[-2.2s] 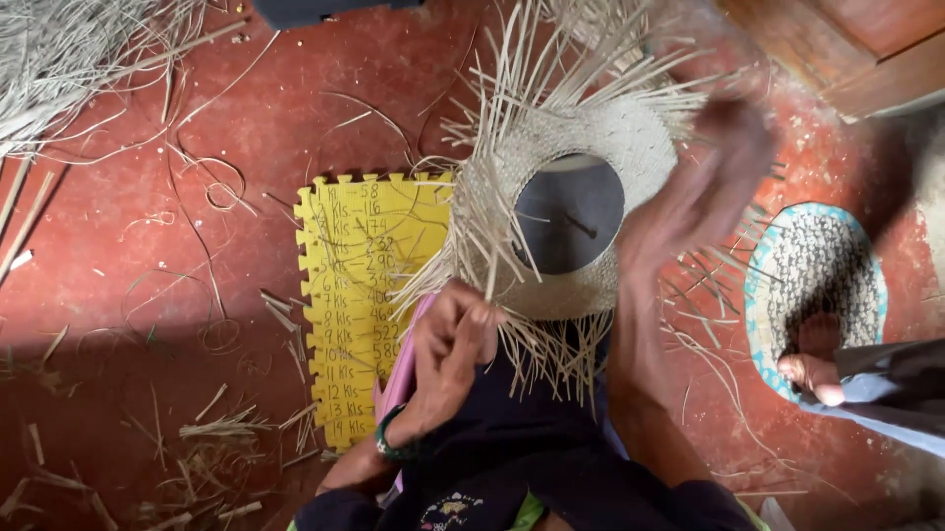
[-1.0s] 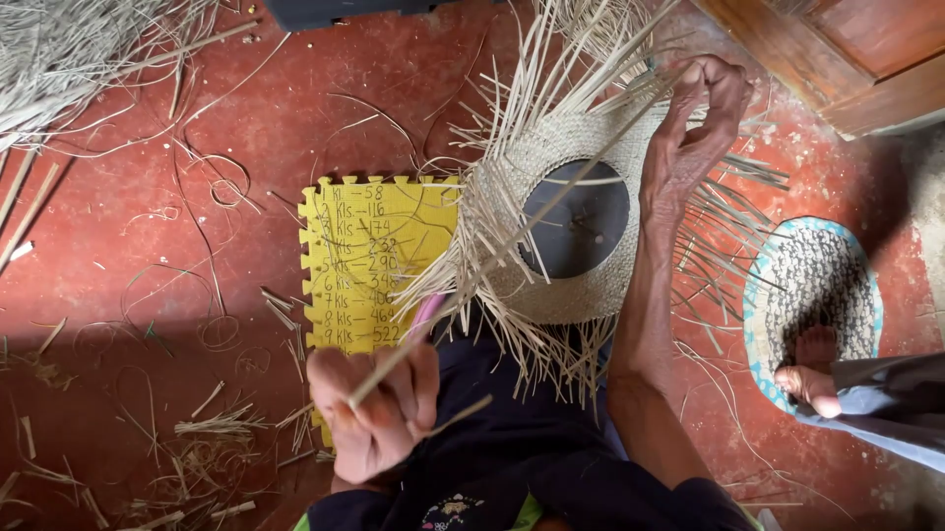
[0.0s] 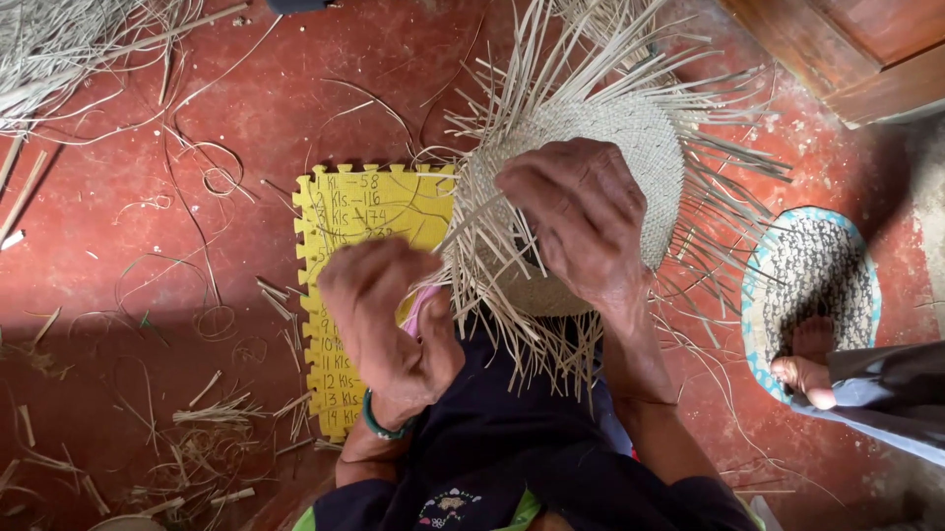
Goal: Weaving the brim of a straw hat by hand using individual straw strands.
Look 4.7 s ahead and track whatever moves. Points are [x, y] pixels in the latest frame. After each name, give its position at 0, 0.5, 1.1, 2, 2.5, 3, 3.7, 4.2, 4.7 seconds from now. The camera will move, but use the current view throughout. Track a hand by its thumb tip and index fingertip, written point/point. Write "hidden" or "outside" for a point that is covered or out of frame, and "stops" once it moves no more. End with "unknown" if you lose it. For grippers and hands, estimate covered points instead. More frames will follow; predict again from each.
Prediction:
long pale straw strand: [465, 226] [529, 267] [613, 232] [629, 442] [515, 223] [531, 129] [459, 148] hidden hidden
left hand: [440, 297]/[439, 262] [503, 290]/[550, 313] [561, 368]/[589, 384] [514, 390]/[538, 400] [470, 209]/[490, 223] [468, 123]/[456, 147] [405, 131]/[412, 123] [460, 148]/[463, 146] [475, 143]/[467, 164]
right hand: [520, 182]/[490, 182] [508, 294]/[524, 236] [669, 108]/[644, 94] unknown

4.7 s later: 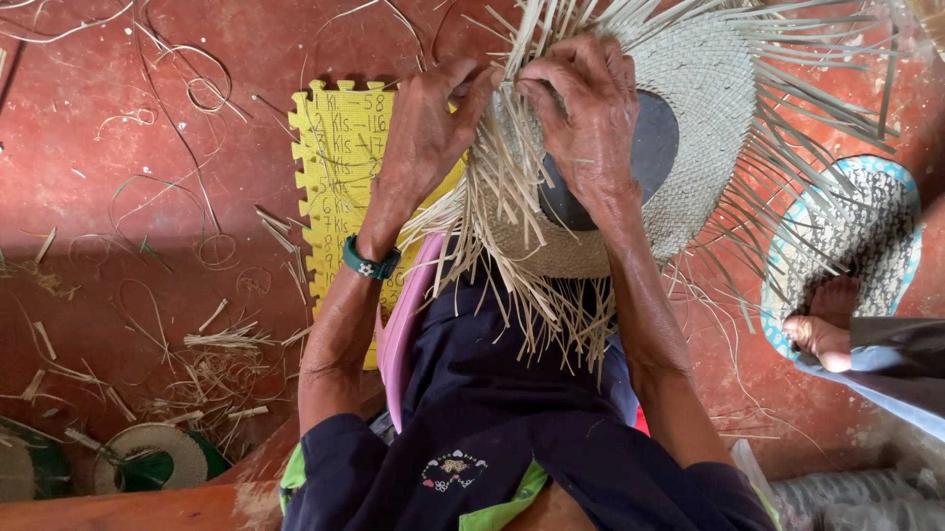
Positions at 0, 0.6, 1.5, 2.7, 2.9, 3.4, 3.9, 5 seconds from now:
left hand: [499, 74]/[486, 101] [495, 76]/[496, 93] [495, 90]/[494, 104] [501, 91]/[517, 85] [495, 79]/[513, 90] [510, 95]/[522, 87] [528, 62]/[506, 87] [523, 69]/[492, 92]
right hand: [515, 81]/[526, 82] [505, 96]/[515, 73] [508, 84]/[504, 84] [516, 70]/[525, 40] [542, 85]/[523, 81] [533, 61]/[531, 58] [540, 84]/[541, 74] [561, 137]/[546, 140]

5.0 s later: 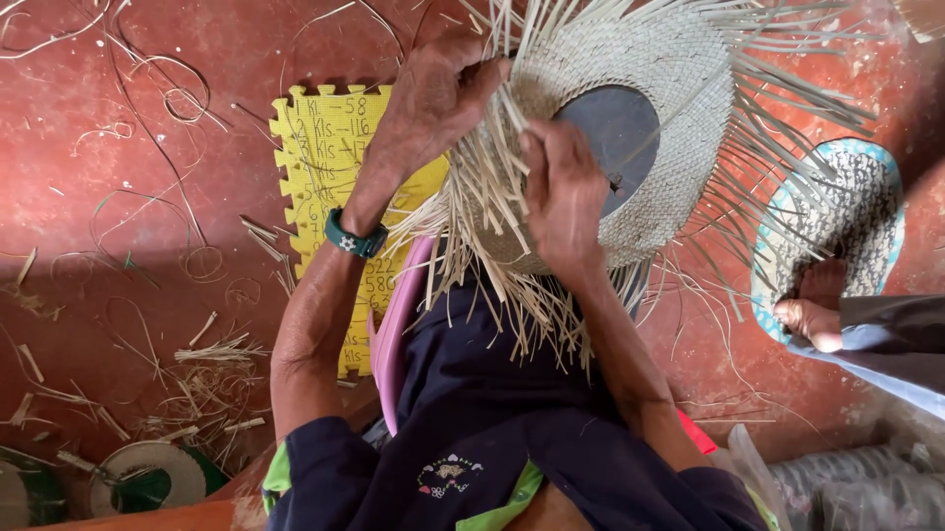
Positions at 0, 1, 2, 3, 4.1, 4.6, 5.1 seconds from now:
partly woven straw hat on dark round form: [594, 155] [599, 156] [594, 154] [584, 157] [588, 153] [600, 161] [627, 163]
left hand: [502, 68]/[472, 93] [514, 82]/[494, 94] [526, 103]/[503, 122] [517, 118]/[484, 84] [521, 112]/[499, 75] [524, 83]/[478, 111] [511, 165]/[499, 199]
right hand: [544, 135]/[529, 139] [559, 246]/[552, 255] [561, 179]/[558, 190] [544, 140]/[541, 168] [582, 168]/[585, 146] [612, 186]/[604, 177] [628, 177]/[615, 193]

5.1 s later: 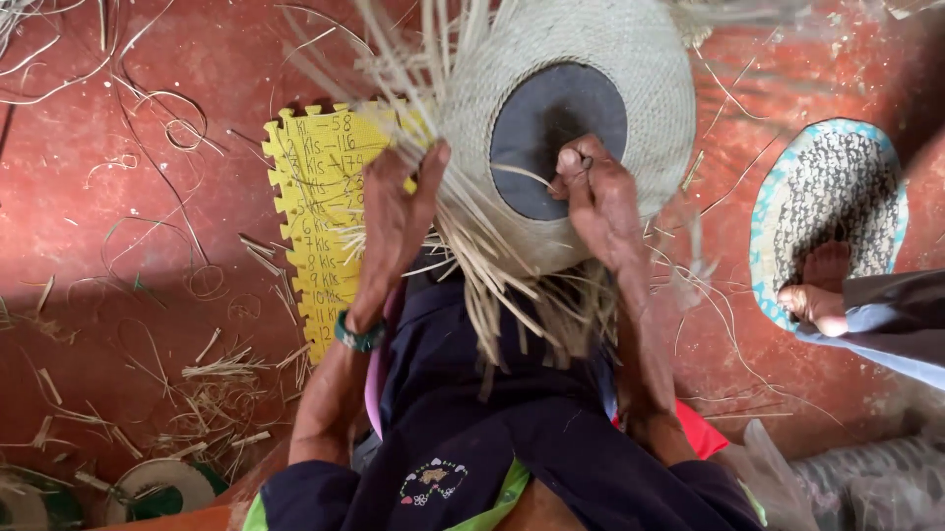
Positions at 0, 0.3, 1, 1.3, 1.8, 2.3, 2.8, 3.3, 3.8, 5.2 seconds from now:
partly woven straw hat on dark round form: [558, 140] [557, 162] [519, 151] [520, 152] [502, 154] [471, 163] [499, 158] stops
left hand: [444, 150]/[438, 184] [439, 205]/[448, 214] [431, 198]/[428, 198] [435, 195]/[427, 200] [424, 192]/[418, 200] [399, 214]/[407, 244] [398, 216]/[412, 234] [408, 213]/[420, 212] [411, 222]/[419, 214] [407, 209]/[406, 205]
right hand: [565, 155]/[557, 173] [557, 186]/[551, 193] [449, 207]/[417, 200] [425, 191]/[400, 190] [409, 221]/[399, 220] [410, 271]/[397, 269] [432, 217]/[420, 207] [419, 196]/[415, 200] [410, 207]/[413, 202] [394, 197]/[393, 187]

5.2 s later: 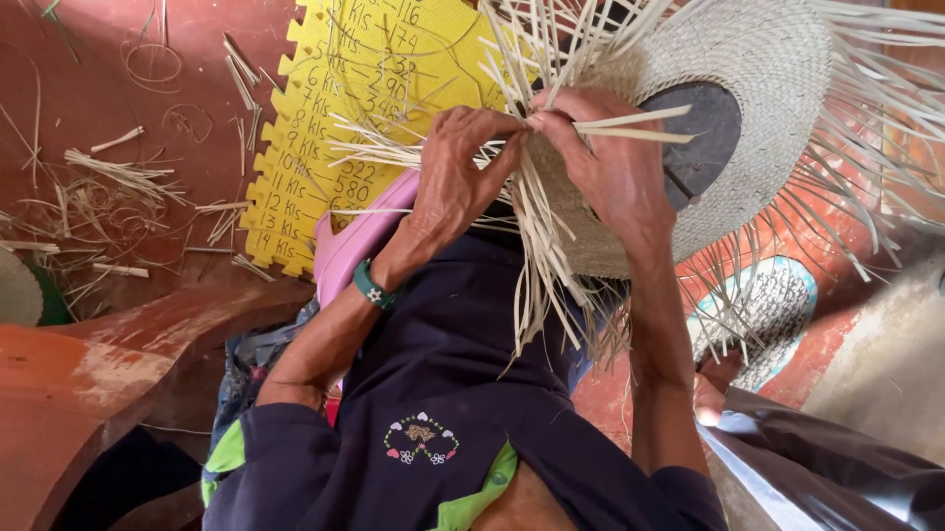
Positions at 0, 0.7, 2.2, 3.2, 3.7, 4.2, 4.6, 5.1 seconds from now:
left hand: [524, 140]/[524, 135] [529, 127]/[531, 142] [533, 127]/[514, 158] [540, 133]/[521, 153] [536, 127]/[523, 148] [549, 130]/[531, 143] [544, 132]/[551, 118] [563, 122]/[552, 148]
right hand: [531, 121]/[535, 109] [539, 184]/[528, 143] [539, 176]/[537, 163] [541, 121]/[553, 108] [542, 138]/[555, 128] [554, 92]/[548, 101] [545, 113]/[563, 99] [558, 159]/[553, 162]

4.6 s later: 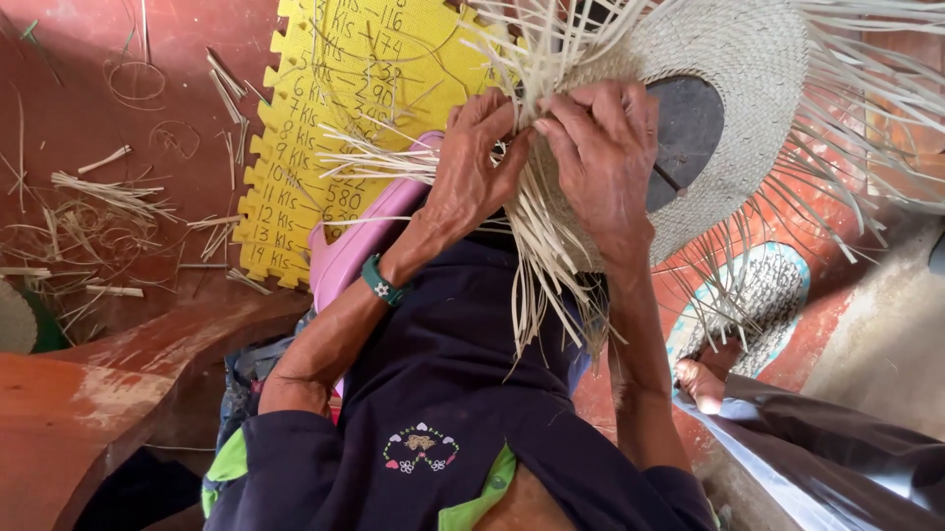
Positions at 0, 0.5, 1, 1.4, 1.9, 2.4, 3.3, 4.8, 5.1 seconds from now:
left hand: [533, 134]/[540, 120] [551, 124]/[542, 150] [542, 127]/[548, 127] [547, 127]/[539, 124] [537, 134]/[519, 129] [526, 141]/[494, 155] [510, 140]/[516, 155] [522, 135]/[520, 121] [519, 139]/[522, 129]
right hand: [533, 115]/[550, 101] [549, 160]/[543, 163] [543, 150]/[537, 113] [548, 136]/[536, 101] [549, 134]/[547, 126] [479, 192]/[461, 185] [528, 135]/[519, 130] [522, 110]/[532, 105] [525, 122]/[534, 122]

